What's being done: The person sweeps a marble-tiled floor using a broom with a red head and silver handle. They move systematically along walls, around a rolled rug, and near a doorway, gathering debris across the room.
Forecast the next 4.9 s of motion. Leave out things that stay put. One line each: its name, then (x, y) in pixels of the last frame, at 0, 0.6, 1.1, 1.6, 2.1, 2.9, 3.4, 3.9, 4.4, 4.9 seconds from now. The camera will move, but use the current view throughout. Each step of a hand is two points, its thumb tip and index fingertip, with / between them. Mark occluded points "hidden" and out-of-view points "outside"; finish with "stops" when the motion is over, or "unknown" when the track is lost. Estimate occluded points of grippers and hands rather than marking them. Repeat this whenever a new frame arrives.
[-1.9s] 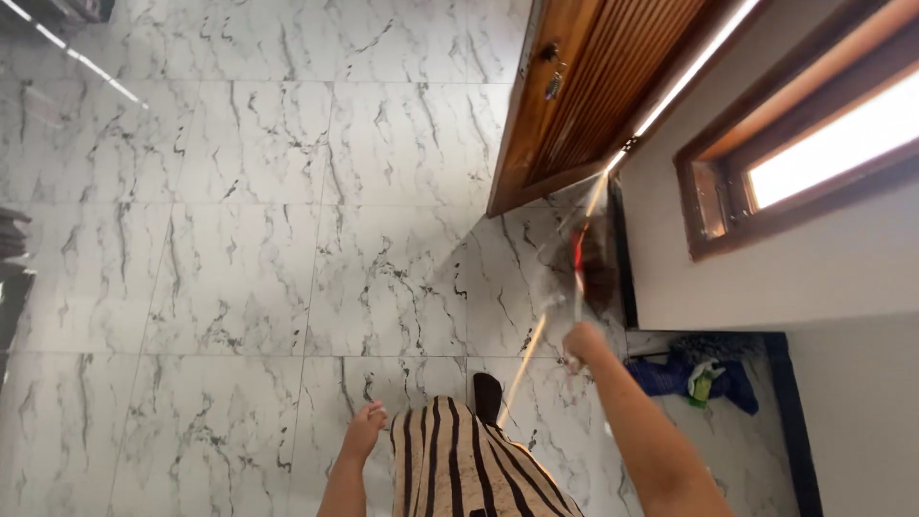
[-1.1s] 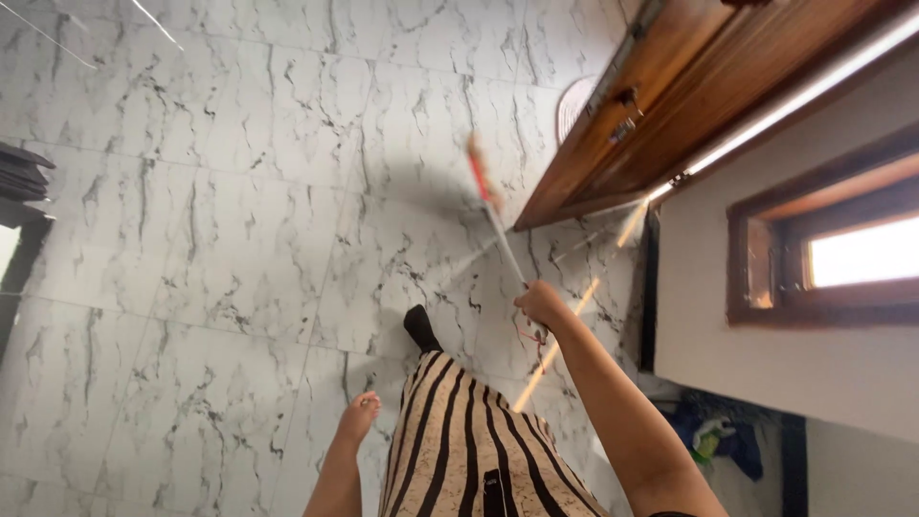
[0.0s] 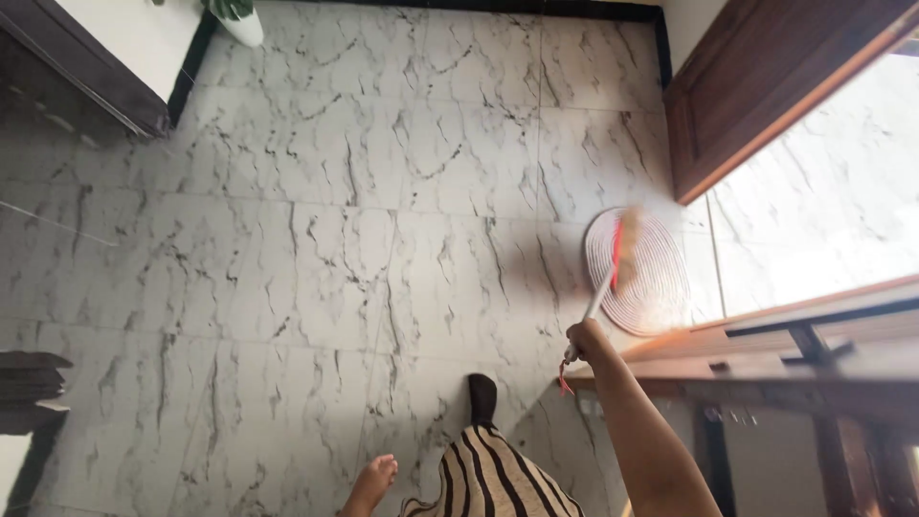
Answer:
broom with red head and silver handle: (609, 280) (449, 190) (593, 152) (434, 88) (633, 67) outside outside outside outside outside
left hand: (398, 456)/(398, 451) (442, 326)/(440, 324) (443, 263)/(442, 264) (416, 201)/(413, 208) (477, 138)/(474, 145) (519, 70)/(516, 79) (517, 21)/(513, 31) (540, 11)/(539, 20) outside/(563, 0) outside
right hand: (571, 338)/(568, 342) (534, 240)/(529, 242) (570, 216)/(578, 221) (508, 128)/(505, 133) (617, 130)/(621, 134) outside (628, 9)/(630, 15) outside outside outside

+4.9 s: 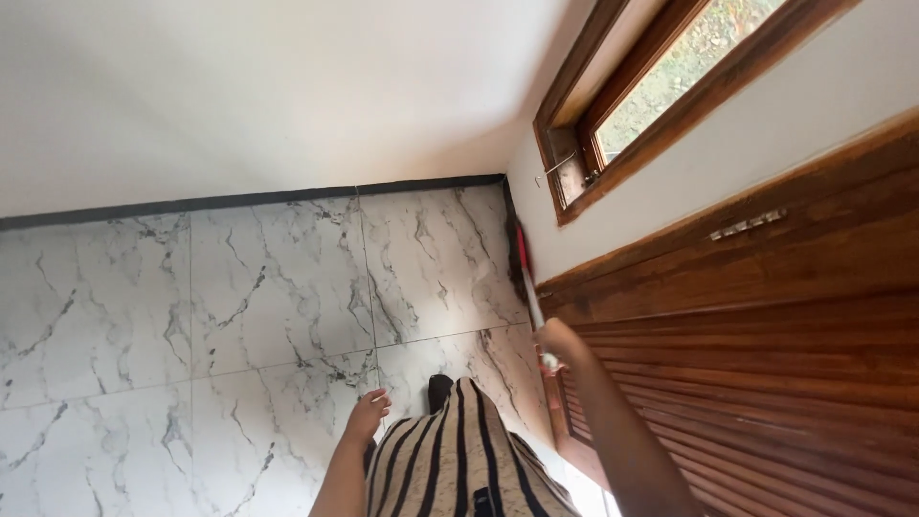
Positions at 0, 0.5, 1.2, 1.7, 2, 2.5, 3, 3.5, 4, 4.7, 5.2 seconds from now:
broom with red head and silver handle: (527, 280) (463, 258) (402, 265) (495, 255) (399, 269) (506, 316) (328, 348) (495, 296) (355, 273) (392, 238) (305, 229)
left hand: (385, 397)/(386, 390) (365, 405)/(367, 400) (358, 409)/(360, 404) (376, 399)/(374, 391) (336, 424)/(336, 420) (346, 446)/(350, 438) (283, 486)/(291, 477) (299, 478)/(306, 468) (316, 432)/(321, 428) (344, 389)/(344, 383) (326, 398)/(325, 392)
right hand: (532, 342)/(534, 346) (549, 319)/(543, 317) (506, 315)/(498, 319) (491, 333)/(493, 339) (470, 323)/(467, 324) (524, 397)/(527, 399) (393, 407)/(393, 408) (489, 383)/(491, 382) (437, 316)/(437, 322) (414, 308)/(418, 313) (397, 260)/(399, 257)

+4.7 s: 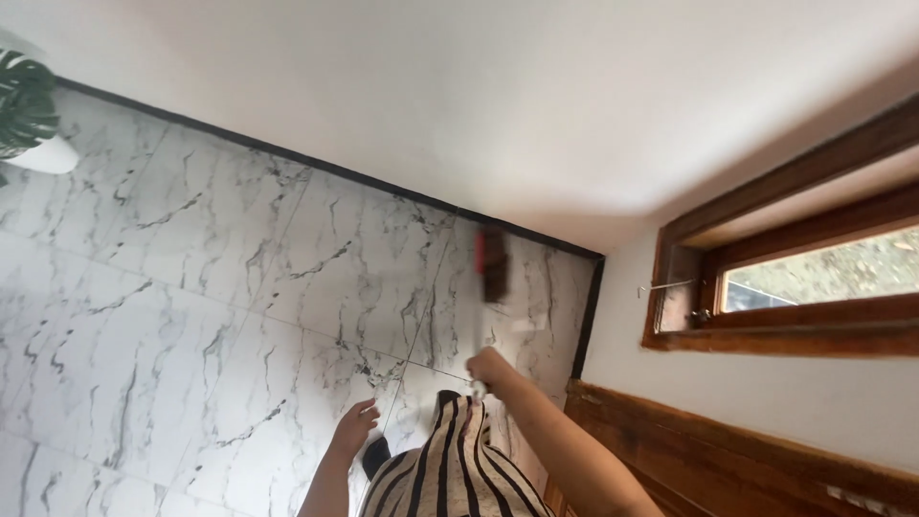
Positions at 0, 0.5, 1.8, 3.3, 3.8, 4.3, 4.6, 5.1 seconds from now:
broom with red head and silver handle: (481, 290) (411, 251) (280, 229) (148, 110) outside (52, 64) outside outside
left hand: (375, 409)/(377, 401) (356, 408)/(357, 399) (285, 360)/(289, 356) (160, 277)/(170, 280) (145, 286)/(155, 290) (110, 243)/(119, 245) (97, 210)/(103, 214) (83, 196)/(94, 204)
right hand: (471, 366)/(473, 373) (479, 319)/(480, 314) (338, 282)/(342, 282) (225, 171)/(235, 170) (101, 146)/(112, 153) (132, 100)/(134, 98) (29, 84)/(36, 92) (44, 71)/(49, 68)

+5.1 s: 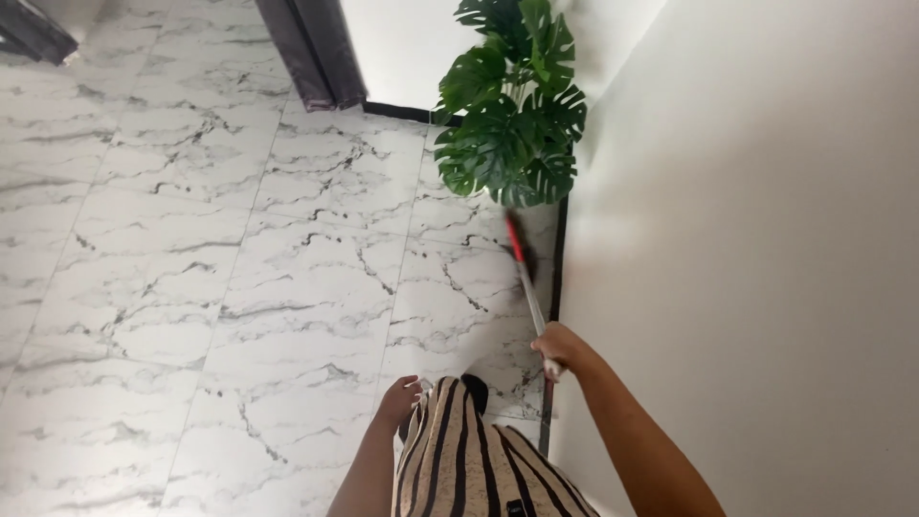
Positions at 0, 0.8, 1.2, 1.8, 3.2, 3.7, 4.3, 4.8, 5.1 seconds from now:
broom with red head and silver handle: (526, 280) (252, 354) outside (244, 479) outside (127, 431) outside outside outside
left hand: (420, 382)/(419, 374) (311, 495)/(319, 477) outside outside outside outside outside outside outside
right hand: (535, 349)/(539, 355) (373, 430)/(364, 404) outside outside/(340, 507) outside (212, 453)/(218, 444) outside (16, 441)/(21, 436) outside

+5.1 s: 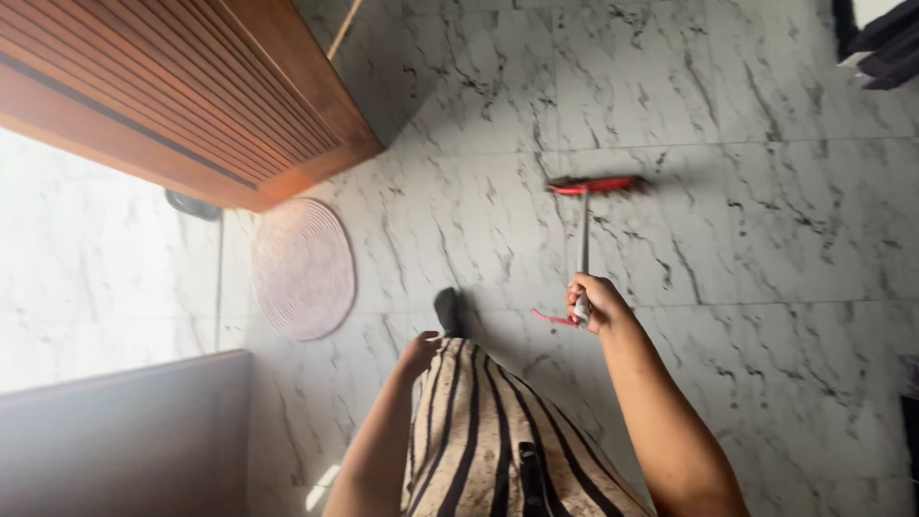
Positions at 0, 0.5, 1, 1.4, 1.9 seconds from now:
broom with red head and silver handle: (586, 215) (388, 186) (594, 120) (475, 13) (683, 48)
left hand: (444, 342)/(440, 333) (407, 264)/(409, 261) (452, 229)/(452, 225) (461, 143)/(462, 145) (525, 105)/(531, 104)
right hand: (567, 288)/(573, 294) (453, 247)/(458, 249) (559, 207)/(569, 213) (505, 87)/(508, 92) (681, 105)/(680, 119)

